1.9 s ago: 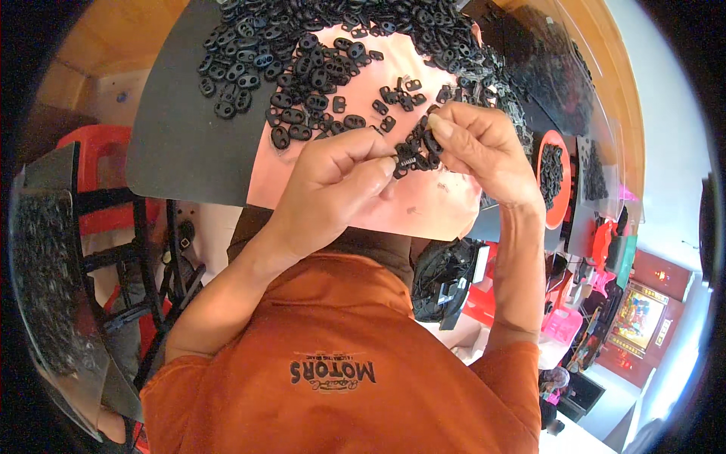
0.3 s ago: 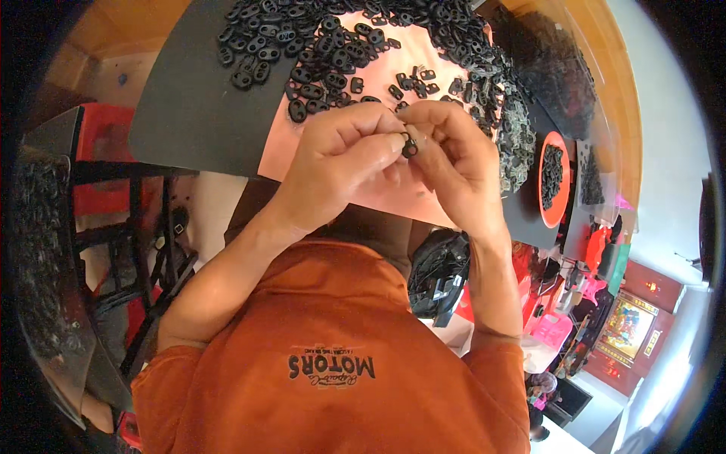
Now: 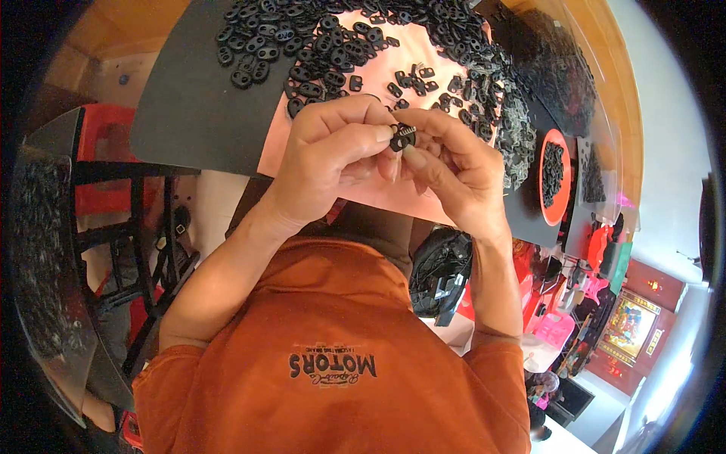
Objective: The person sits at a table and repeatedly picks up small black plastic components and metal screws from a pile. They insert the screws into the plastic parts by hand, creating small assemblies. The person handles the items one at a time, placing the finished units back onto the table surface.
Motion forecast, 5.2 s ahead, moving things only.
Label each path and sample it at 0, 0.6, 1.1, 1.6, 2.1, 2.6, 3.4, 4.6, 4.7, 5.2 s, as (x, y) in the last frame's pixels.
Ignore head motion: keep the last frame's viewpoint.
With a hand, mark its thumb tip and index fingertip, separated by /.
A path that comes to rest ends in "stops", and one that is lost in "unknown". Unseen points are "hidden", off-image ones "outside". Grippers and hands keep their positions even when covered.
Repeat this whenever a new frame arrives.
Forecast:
black oval cord-lock housing: (421, 140) (437, 139) (439, 144) (442, 140) (445, 138) (437, 141) (424, 149) (418, 161) (419, 162) (421, 168)
black plastic cord-lock insert: (402, 137) (414, 141) (417, 149) (422, 149) (424, 148) (425, 148) (417, 153) (412, 161) (413, 161) hidden
small metal spring: (406, 132) (419, 138) (424, 150) hidden hidden hidden hidden hidden hidden hidden
left hand: (382, 130)/(392, 147) (400, 137)/(402, 150) (411, 146)/(401, 165) (414, 147)/(406, 161) (413, 150)/(406, 162) (417, 149)/(407, 163) (415, 155)/(403, 172) (404, 150)/(402, 173) (406, 152)/(401, 175) (408, 155)/(390, 182)
right hand: (406, 155)/(401, 122) (451, 121)/(441, 146) (448, 125)/(444, 152) (447, 125)/(447, 151) (452, 123)/(451, 148) (445, 126)/(443, 150) (429, 139)/(426, 156) (410, 181)/(421, 140) (411, 181)/(423, 140) (404, 184)/(420, 143)

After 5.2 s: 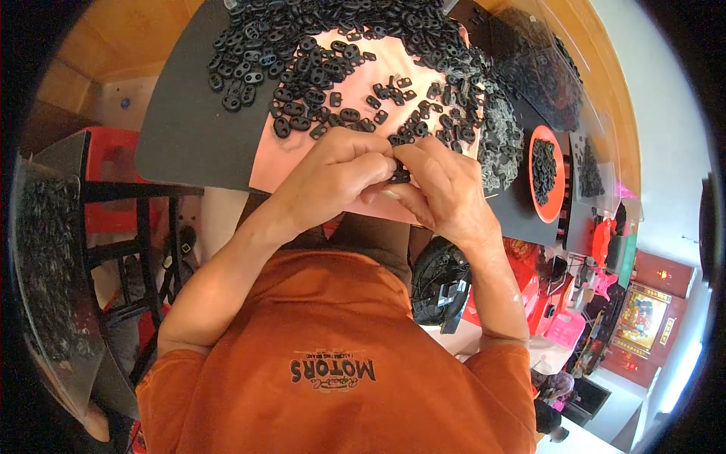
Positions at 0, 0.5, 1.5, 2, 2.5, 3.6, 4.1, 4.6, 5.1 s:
black oval cord-lock housing: (400, 174) (400, 177) (396, 182) (399, 190) (372, 179) hidden (444, 153) (486, 146) (557, 169)
left hand: (386, 162)/(371, 189) (385, 166)/(371, 191) (387, 176)/(362, 192) (383, 176)/(376, 199) (361, 160)/(364, 181) (374, 167)/(381, 168) (387, 169)/(373, 187) (371, 182)/(380, 182) (391, 187)/(405, 182)
right hand: (387, 190)/(397, 150) (388, 197)/(403, 163) (380, 201)/(405, 183) (387, 212)/(404, 169) (374, 214)/(398, 182) (413, 172)/(398, 181) (453, 155)/(443, 163) (503, 146)/(488, 163) (564, 171)/(560, 176)

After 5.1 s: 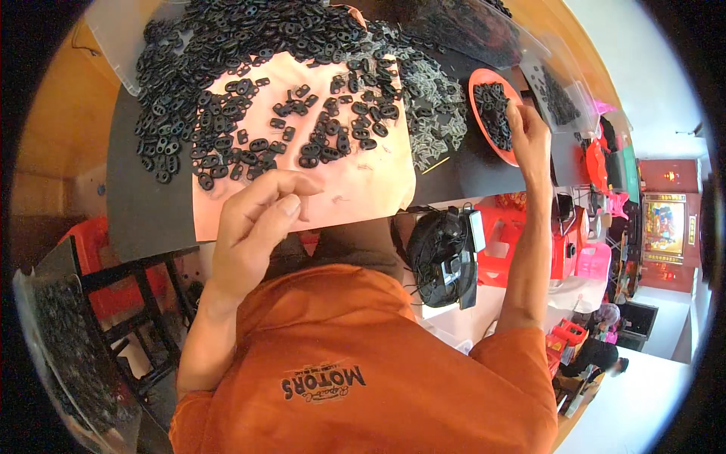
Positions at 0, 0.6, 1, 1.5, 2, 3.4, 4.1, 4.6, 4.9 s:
black oval cord-lock housing: hidden hidden hidden hidden (227, 89) (254, 98) stops
left hand: (298, 201)/(317, 190) (341, 273)/(376, 235) (339, 335)/(358, 283) (322, 214)/(295, 225) (319, 206)/(288, 228) (315, 205)/(289, 227) (314, 203)/(289, 225) (285, 205)/(279, 205) (281, 209)/(279, 210)
right hand: (515, 107)/(515, 114) (337, 244)/(327, 205) (334, 282)/(358, 262) (261, 108)/(232, 95) (250, 91)/(238, 82) (279, 76)/(273, 73) (270, 80)/(266, 72) (308, 196)/(303, 182) (314, 215)/(312, 200)

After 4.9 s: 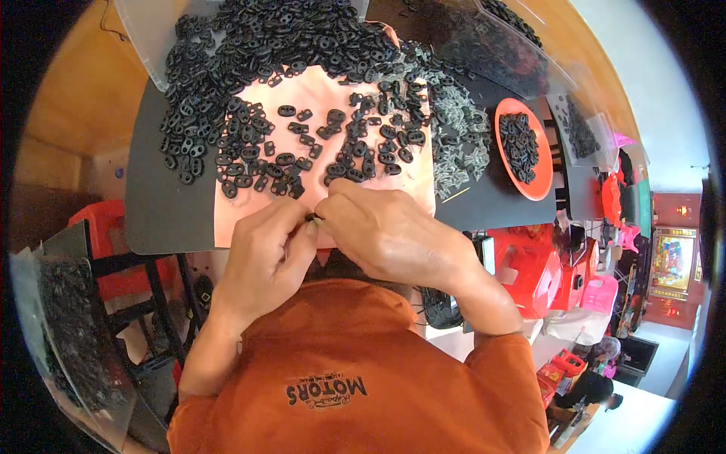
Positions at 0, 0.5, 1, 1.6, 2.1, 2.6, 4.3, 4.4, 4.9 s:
black plastic cord-lock insert: (312, 218) (324, 220) (324, 205) (328, 213) (324, 212) (320, 203) (324, 194) (321, 191) (321, 186)
left hand: (305, 225)/(303, 225) (319, 228)/(311, 235) (318, 211)/(302, 227) (319, 215)/(309, 224) (316, 214)/(296, 226) (312, 201)/(303, 222) (317, 199)/(324, 208) (316, 194)/(323, 203) (316, 194)/(325, 200)
right hand: (337, 234)/(337, 220) (346, 231)/(344, 221) (391, 189)/(391, 164) (370, 101)/(365, 84) (419, 161)/(417, 149) (396, 129)/(394, 114) (369, 158)/(374, 154) (367, 158)/(378, 159) (337, 165)/(342, 169)

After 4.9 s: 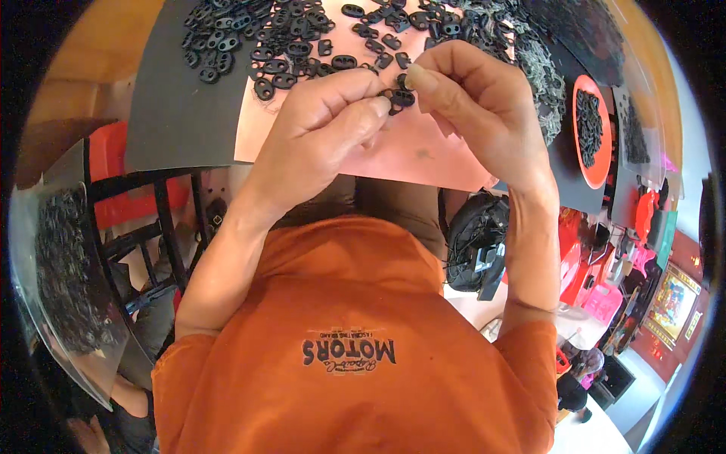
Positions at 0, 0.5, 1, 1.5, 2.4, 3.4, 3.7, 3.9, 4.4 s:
black plastic cord-lock insert: (390, 102) (385, 98) (387, 96) (386, 96) (383, 96) (383, 123) stops
small metal spring: (406, 82) (408, 73) (395, 85) (395, 84) (388, 88) (388, 103) (388, 108) hidden hidden
left hand: (383, 109)/(390, 121) (380, 105)/(387, 119) (379, 102)/(387, 120) (377, 100)/(383, 118) (372, 103)/(385, 112) (371, 122)/(378, 137) (368, 114)/(379, 130) (369, 121)/(383, 133) (366, 124)/(371, 139)
right hand: (420, 78)/(420, 87) (413, 66)/(414, 79) (401, 80)/(406, 85) (400, 76)/(405, 86) (391, 79)/(398, 90) (395, 113)/(401, 112) (399, 116)/(401, 102) (397, 120)/(399, 108) (385, 14)/(393, 3)

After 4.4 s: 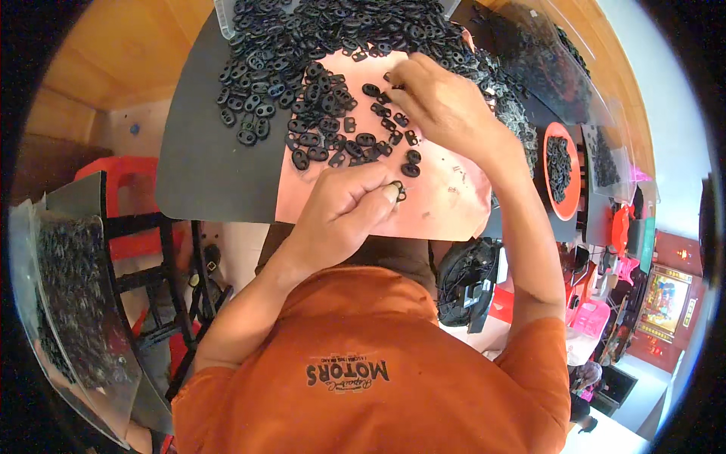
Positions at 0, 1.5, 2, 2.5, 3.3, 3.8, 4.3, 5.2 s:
right hand: (397, 95)/(402, 82) (411, 97)/(407, 81) (358, 122)/(351, 104) (410, 111)/(397, 92) (369, 88)/(360, 77) (406, 98)/(403, 87) (369, 92)/(359, 79) (379, 94)/(373, 81)

